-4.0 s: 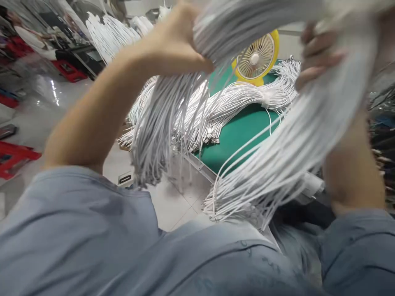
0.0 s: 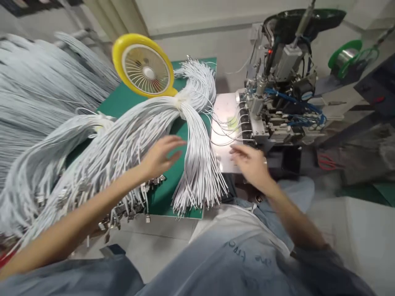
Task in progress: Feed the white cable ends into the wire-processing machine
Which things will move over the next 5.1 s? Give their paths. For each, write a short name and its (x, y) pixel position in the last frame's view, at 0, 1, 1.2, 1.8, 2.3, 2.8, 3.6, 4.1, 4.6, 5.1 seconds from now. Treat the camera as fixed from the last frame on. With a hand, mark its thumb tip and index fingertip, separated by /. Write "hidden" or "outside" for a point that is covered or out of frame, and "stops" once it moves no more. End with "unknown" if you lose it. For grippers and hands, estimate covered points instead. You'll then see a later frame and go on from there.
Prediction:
single white cable: hidden (244, 155) (267, 141) (263, 133) (263, 134) (260, 134) (255, 143) stops
left hand: (177, 161)/(182, 152) (266, 148)/(265, 146) (271, 148)/(270, 147) (263, 140)/(266, 143) (264, 140)/(265, 145) (252, 138)/(257, 143) (248, 148)/(253, 150) (247, 148)/(251, 150) (247, 148)/(256, 148) (248, 149)/(255, 149)
right hand: (227, 158)/(224, 150) (251, 161)/(248, 167) (270, 147)/(272, 149) (266, 139)/(266, 141) (265, 140)/(262, 142) (264, 141)/(262, 147) (261, 147)/(260, 149) stops

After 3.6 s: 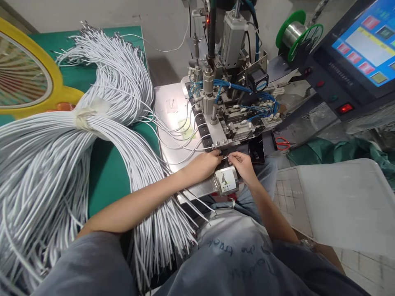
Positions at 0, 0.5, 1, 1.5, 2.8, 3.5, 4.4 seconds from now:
single white cable: (221, 158) (220, 158) (221, 159) (222, 159) (194, 159) (186, 151) (186, 151)
single white cable: hidden hidden hidden hidden (199, 200) (231, 166) (226, 167)
left hand: (215, 161)/(221, 161) (214, 162)/(219, 162) (213, 163)/(223, 157) (215, 163)/(222, 159) (209, 161)/(210, 163) (226, 168)/(228, 166) (227, 167)/(229, 170)
right hand: (229, 157)/(228, 158) (228, 156)/(227, 158) (228, 156)/(227, 159) (227, 156)/(227, 159) (208, 203)/(202, 198) (235, 168)/(238, 166) (231, 167)/(227, 167)

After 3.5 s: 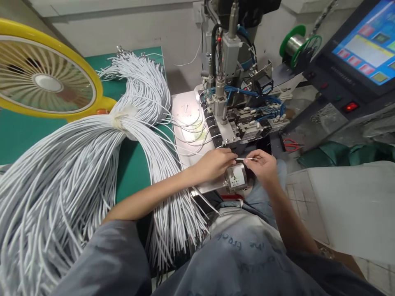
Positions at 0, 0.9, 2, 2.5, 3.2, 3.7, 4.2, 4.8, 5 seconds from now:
single white cable: (239, 160) (236, 160) (233, 158) (229, 155) (230, 154) (229, 154) (227, 156) (205, 155) (198, 157)
left hand: (235, 162)/(236, 161) (236, 160)/(238, 163) (236, 160)/(237, 162) (227, 157)/(225, 163) (225, 158)/(229, 158) (224, 158)/(228, 158) (218, 160)/(218, 164) (216, 152)/(216, 154) (233, 164)/(228, 167)
right hand: (244, 161)/(247, 160) (240, 159)/(236, 160) (240, 155)/(236, 159) (237, 153)/(236, 156) (236, 153)/(236, 157) (234, 152)/(237, 156) (238, 152)/(239, 158) (212, 199)/(211, 201) (213, 198)/(209, 203)

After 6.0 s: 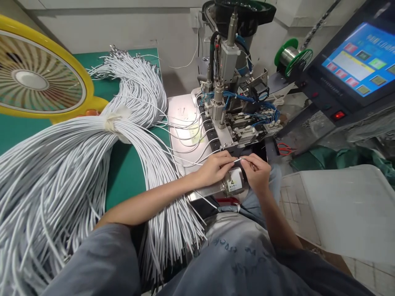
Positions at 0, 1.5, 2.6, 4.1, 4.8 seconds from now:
single white cable: (236, 161) (228, 160) (227, 158) (197, 156) (197, 156)
left hand: (234, 163)/(240, 162) (222, 164)/(226, 164) (222, 163)/(228, 161) (230, 159)/(233, 160) (229, 158)/(230, 162)
right hand: (242, 160)/(238, 160) (237, 158)/(236, 161) (232, 155)/(235, 161) (233, 158)/(233, 159) (235, 159)/(233, 162)

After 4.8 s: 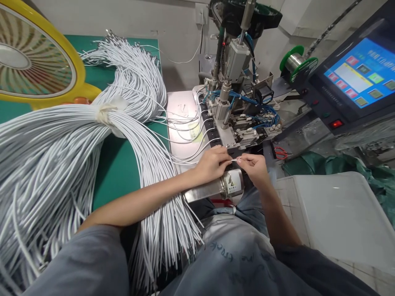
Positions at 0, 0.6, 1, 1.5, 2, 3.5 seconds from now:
single white cable: (233, 160) (233, 161) (232, 162) (232, 163) (228, 159) (225, 160)
left hand: (231, 159)/(232, 163) (231, 161)/(231, 166) (229, 161)/(229, 167) (232, 166)/(232, 168) (223, 162)/(224, 167) (215, 165)/(215, 168)

